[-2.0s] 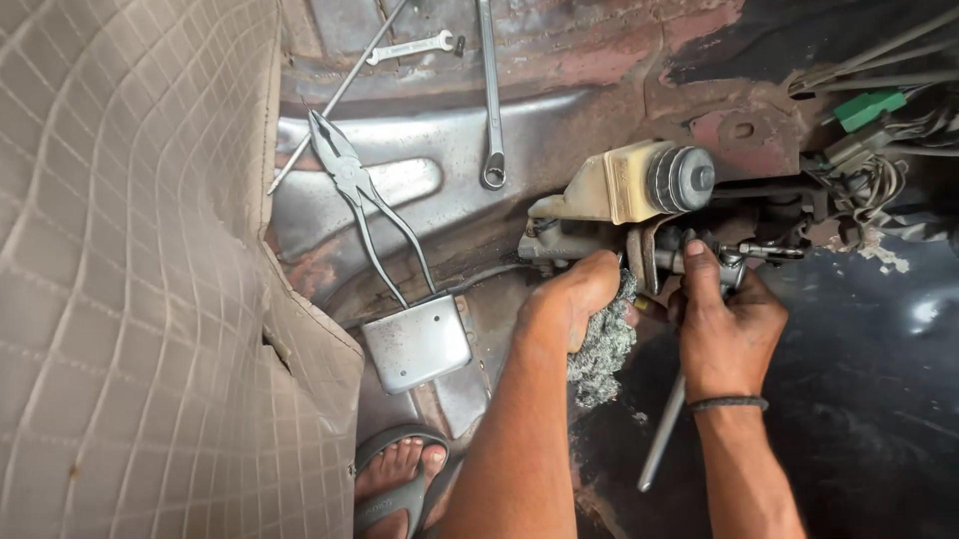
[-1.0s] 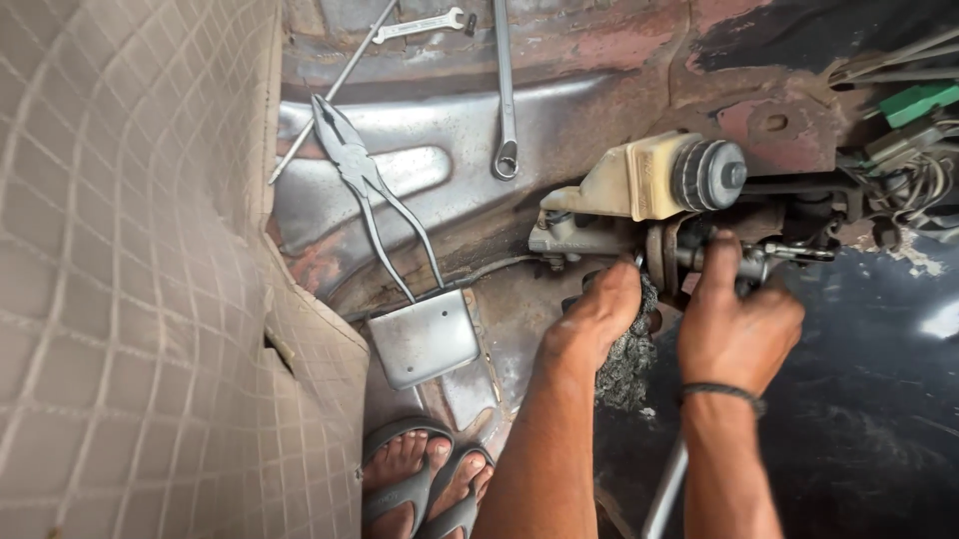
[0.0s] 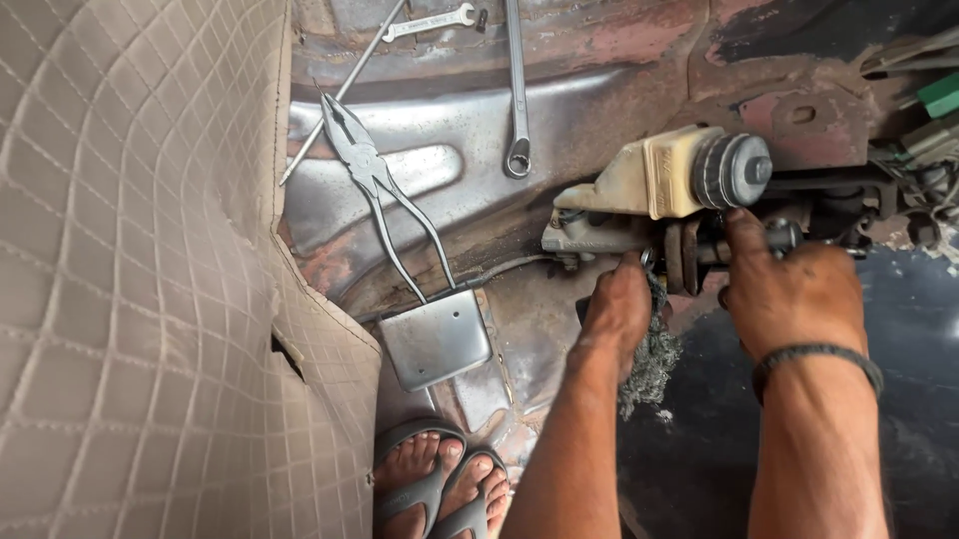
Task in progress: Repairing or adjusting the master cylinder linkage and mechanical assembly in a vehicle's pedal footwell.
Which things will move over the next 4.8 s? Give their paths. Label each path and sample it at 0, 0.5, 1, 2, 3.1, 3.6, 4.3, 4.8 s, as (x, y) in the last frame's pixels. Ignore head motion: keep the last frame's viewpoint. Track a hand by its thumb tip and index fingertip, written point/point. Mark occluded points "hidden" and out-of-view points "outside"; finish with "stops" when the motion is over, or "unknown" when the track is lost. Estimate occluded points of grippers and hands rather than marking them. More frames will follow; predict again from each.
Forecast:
long-handled steel socket wrench: (776, 238) (799, 229) (813, 239) (772, 421) (741, 437) (760, 466) (771, 494) (764, 485)
gray cotton waste rag: (649, 359) (636, 339) (657, 356) (656, 355) (650, 342) (661, 342) (673, 360) (701, 373)
left hand: (625, 247)/(636, 268) (634, 253)/(640, 267) (645, 257)/(660, 274) (664, 264)/(697, 287) (666, 249)/(692, 271) (610, 278)/(626, 290) (654, 272)/(661, 284) (657, 257)/(653, 271)
right hand: (738, 209)/(747, 258) (756, 197)/(752, 256) (771, 212)/(761, 269) (808, 221)/(772, 269) (769, 231)/(756, 279) (796, 213)/(795, 255) (793, 236)/(773, 278) (792, 236)/(765, 275)

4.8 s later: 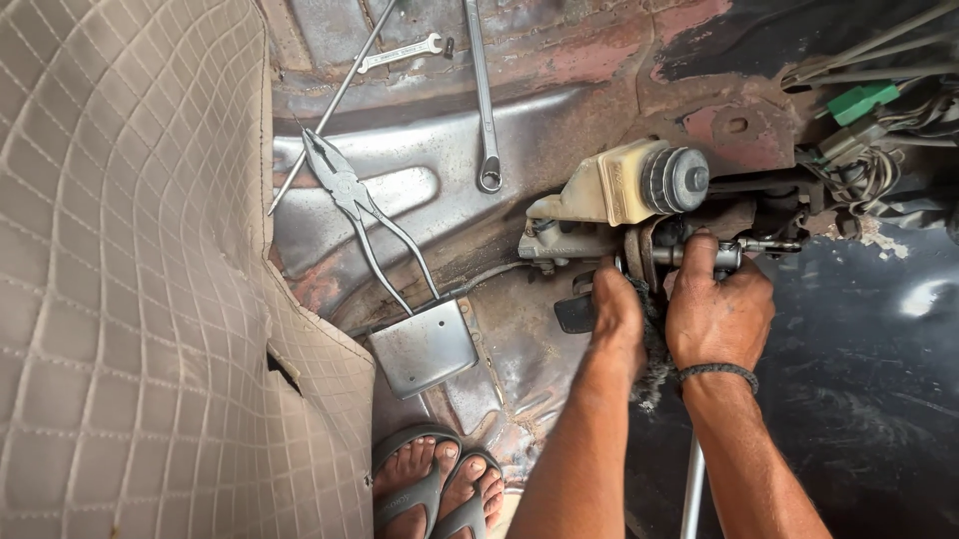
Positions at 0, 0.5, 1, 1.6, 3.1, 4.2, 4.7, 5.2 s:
long-handled steel socket wrench: (697, 449) (692, 445) (731, 261) (705, 384) (688, 401) (697, 413) (696, 405) (699, 391)
gray cotton waste rag: (652, 359) (642, 347) (643, 358) (640, 351) (608, 359) (610, 339) (604, 334) (498, 344)
left hand: (605, 260)/(607, 271) (606, 254)/(614, 273) (614, 260)/(648, 272) (604, 264)/(646, 278) (583, 275)/(613, 293) (610, 254)/(626, 264) (603, 255)/(621, 265) (618, 320)/(593, 300)
right hand: (704, 236)/(690, 270) (704, 232)/(700, 271) (701, 235)/(707, 254) (723, 238)/(712, 260) (681, 228)/(676, 274) (680, 218)/(679, 264) (684, 218)/(685, 242) (698, 197)/(728, 238)

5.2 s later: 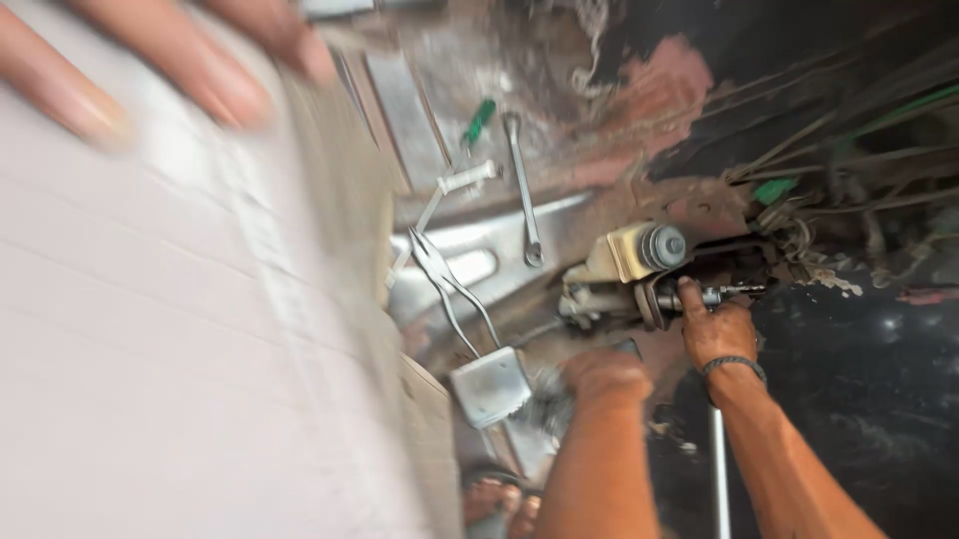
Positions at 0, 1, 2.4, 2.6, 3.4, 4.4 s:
long-handled steel socket wrench: (716, 427) (675, 442) (462, 295) stops
gray cotton waste rag: (548, 401) (511, 171) (512, 224) (504, 198) (517, 204) (510, 189)
left hand: (639, 373)/(619, 359) (780, 129)/(683, 156) (236, 8)/(307, 130) (263, 58)/(318, 116) (229, 100)/(279, 144) (165, 237)/(221, 178)
right hand: (685, 274)/(720, 301) (659, 296)/(659, 332) (573, 236)/(648, 229) (603, 279)/(625, 286) (691, 317)/(706, 291) (600, 334)/(623, 347)

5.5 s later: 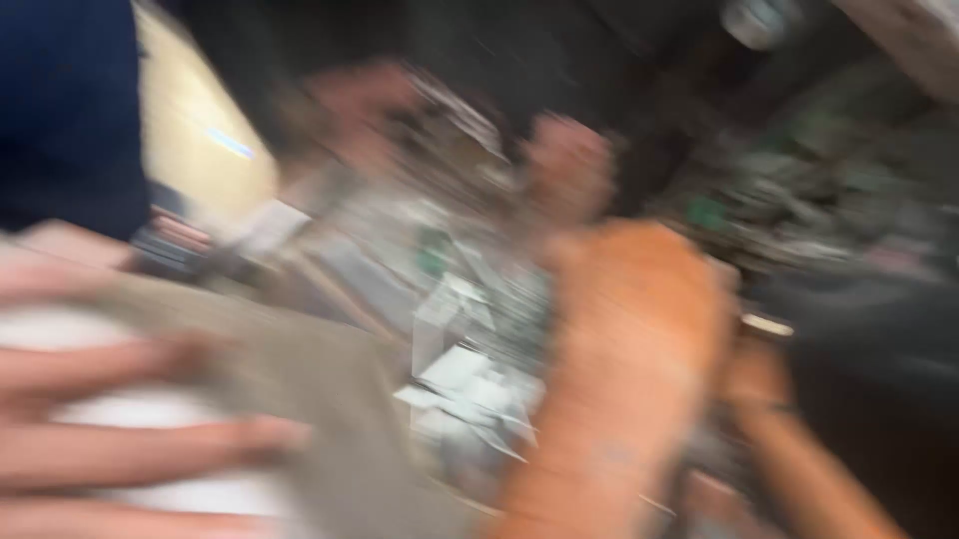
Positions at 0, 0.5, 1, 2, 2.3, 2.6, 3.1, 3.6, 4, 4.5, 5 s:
gray cotton waste rag: (517, 307) (713, 428) (697, 327) (605, 301) (647, 296) (664, 306) (668, 307) (672, 308) (676, 325) (680, 313) (699, 331)
metal pushrod with clevis and rubber boot: hidden hidden hidden (811, 266) (811, 269) (826, 282) (826, 274) (824, 273) (827, 273) (833, 272) (861, 284)
left hand: (178, 429)/(234, 377) (277, 300)/(324, 373) (273, 407)/(364, 330) (746, 282)/(716, 279) (771, 292)/(759, 281) (804, 308)/(809, 250) (800, 313)/(798, 242) (793, 309)/(796, 252) (799, 311)/(786, 296) (803, 311)/(790, 304) (851, 323)/(829, 299)
right hand: (696, 319)/(695, 323) (575, 275)/(559, 280) (698, 290)/(684, 298) (818, 266)/(799, 290) (807, 262)/(793, 272) (819, 268)/(794, 274) (821, 283)/(807, 269) (814, 288)/(804, 286) (813, 286)/(798, 282) (814, 283)/(795, 283) (850, 282)/(830, 277)

